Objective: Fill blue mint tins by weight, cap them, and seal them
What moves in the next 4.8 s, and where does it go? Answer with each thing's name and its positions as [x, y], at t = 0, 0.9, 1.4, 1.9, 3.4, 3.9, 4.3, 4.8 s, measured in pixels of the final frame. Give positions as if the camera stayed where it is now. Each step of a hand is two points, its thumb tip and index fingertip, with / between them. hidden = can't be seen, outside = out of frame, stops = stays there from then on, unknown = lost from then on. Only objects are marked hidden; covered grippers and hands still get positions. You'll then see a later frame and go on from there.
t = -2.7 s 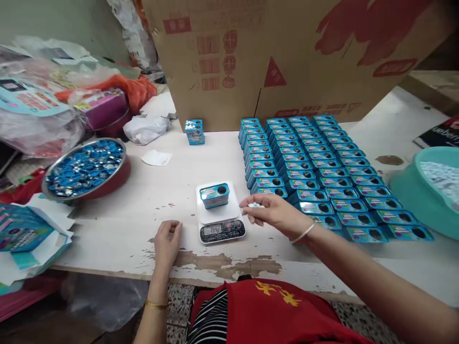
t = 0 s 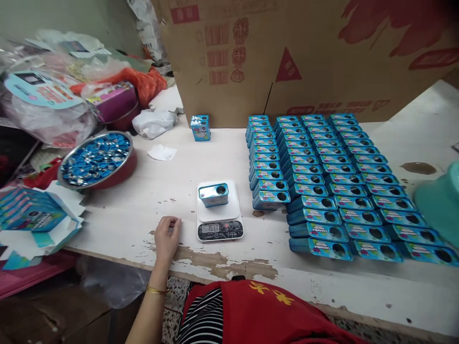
blue mint tin: [214, 194] [214, 194] [214, 194] [214, 194] [217, 191] [273, 204] stops
blue mint tin: [201, 130] [201, 130] [201, 130] [201, 130] [201, 130] [201, 130] [202, 124] [219, 180]
left hand: [180, 220]/[179, 223] [180, 218]/[179, 221] [179, 220]/[178, 223] [179, 220]/[178, 224] [219, 200]/[215, 184] [266, 202]/[267, 184] [203, 125]/[204, 122] [217, 175]/[213, 178]

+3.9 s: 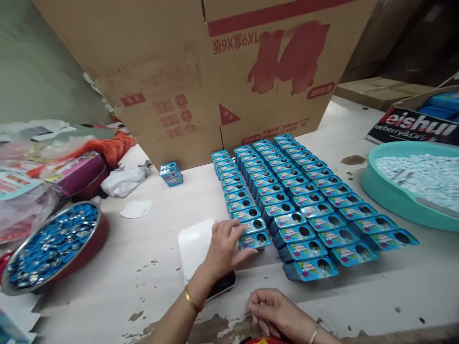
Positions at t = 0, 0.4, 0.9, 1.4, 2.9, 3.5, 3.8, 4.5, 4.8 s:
blue mint tin: [171, 176] [174, 175] [199, 229] [197, 243] stops
handful of white mints: hidden hidden [269, 311] [278, 316] hidden hidden hidden hidden [217, 244]
left hand: [248, 241]/[243, 221] [176, 176]/[176, 173] [195, 226]/[192, 230] [177, 248]/[169, 243] [176, 274]/[177, 269] [170, 280]/[171, 275] [177, 272]/[170, 257] [181, 257]/[180, 244] [180, 260]/[177, 245]

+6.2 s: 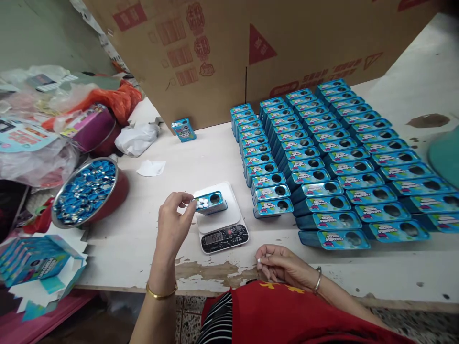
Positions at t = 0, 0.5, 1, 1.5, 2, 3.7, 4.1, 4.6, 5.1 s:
blue mint tin: [184, 130] [184, 130] [184, 130] [184, 130] [184, 130] [188, 131] [220, 198] [212, 202] [212, 202]
left hand: [194, 201]/[194, 202] [170, 201]/[166, 198] [184, 226]/[184, 207] [200, 228]/[199, 202] [216, 225]/[219, 202] [187, 129]/[187, 129] [218, 199]/[213, 202] [174, 218]/[169, 213] [179, 234]/[177, 225]
right hand: [260, 261]/[259, 260] [262, 258]/[259, 258] [261, 259]/[262, 262] [261, 260]/[259, 260] [262, 254]/[257, 259] [265, 246]/[258, 264] [268, 252]/[261, 265] [273, 279]/[266, 274] [252, 270]/[252, 267]

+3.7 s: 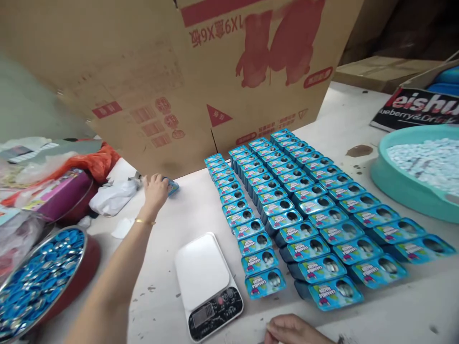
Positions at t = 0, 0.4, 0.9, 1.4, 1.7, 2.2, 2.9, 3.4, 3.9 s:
blue mint tin: [171, 186] [207, 263] [198, 270] stops
handful of white mints: hidden hidden hidden hidden [222, 343] [207, 318] outside outside outside
left hand: [169, 186]/[170, 185] [203, 268]/[199, 272] [151, 312]/[147, 301] [160, 330]/[159, 313] [172, 309]/[171, 293] [187, 290]/[189, 286] [138, 314]/[140, 299] [156, 307]/[157, 297] [199, 289]/[192, 267]
right hand: [267, 323]/outside [271, 333]/outside outside outside [216, 342]/[221, 338] [198, 298]/[193, 315] [232, 336]/outside outside outside

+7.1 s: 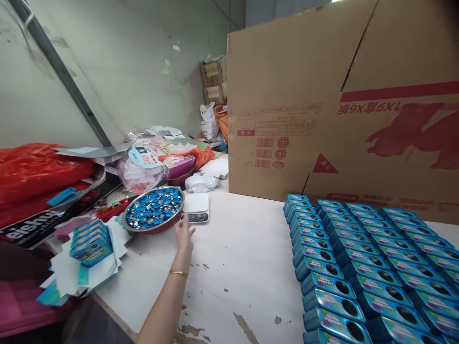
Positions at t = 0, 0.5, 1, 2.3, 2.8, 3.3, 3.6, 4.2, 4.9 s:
metal bowl of blue caps: [154, 209] [152, 217] [176, 289] hidden hidden [215, 240] stops
handful of blue caps: hidden hidden hidden hidden hidden hidden hidden [317, 217] [354, 199]
small round blue cap: hidden hidden hidden hidden hidden hidden hidden [283, 213] [299, 187]
left hand: [186, 214]/[188, 218] [150, 232]/[150, 233] outside unknown

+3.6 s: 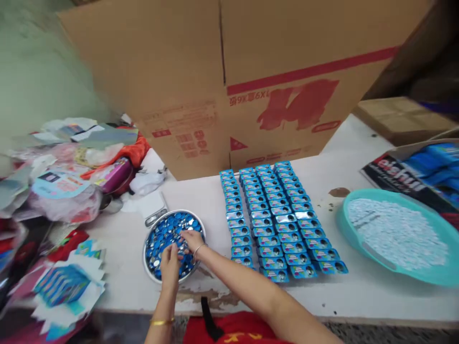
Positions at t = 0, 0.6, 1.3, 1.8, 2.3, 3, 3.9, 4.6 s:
handful of blue caps: hidden [222, 216] [246, 189] [246, 182] [246, 180] [246, 184] [248, 186] [252, 190]
small round blue cap: hidden [204, 218] [226, 172] stops
small round blue cap: hidden hidden hidden hidden hidden [241, 184] [230, 181] [235, 182]
left hand: [177, 244]/[176, 246] [208, 216]/[205, 219] [228, 172]/[226, 171] [231, 171]/[226, 170] [231, 174]/[229, 175] [243, 182]/[241, 182] [234, 182]/[228, 182] [235, 186]/[233, 185]
right hand: [179, 230]/[180, 237] [219, 202]/[216, 210] [244, 178]/[240, 186] [244, 171]/[245, 178] [245, 170]/[243, 178] [246, 173]/[244, 181] [247, 175]/[245, 182] [252, 180]/[247, 185]

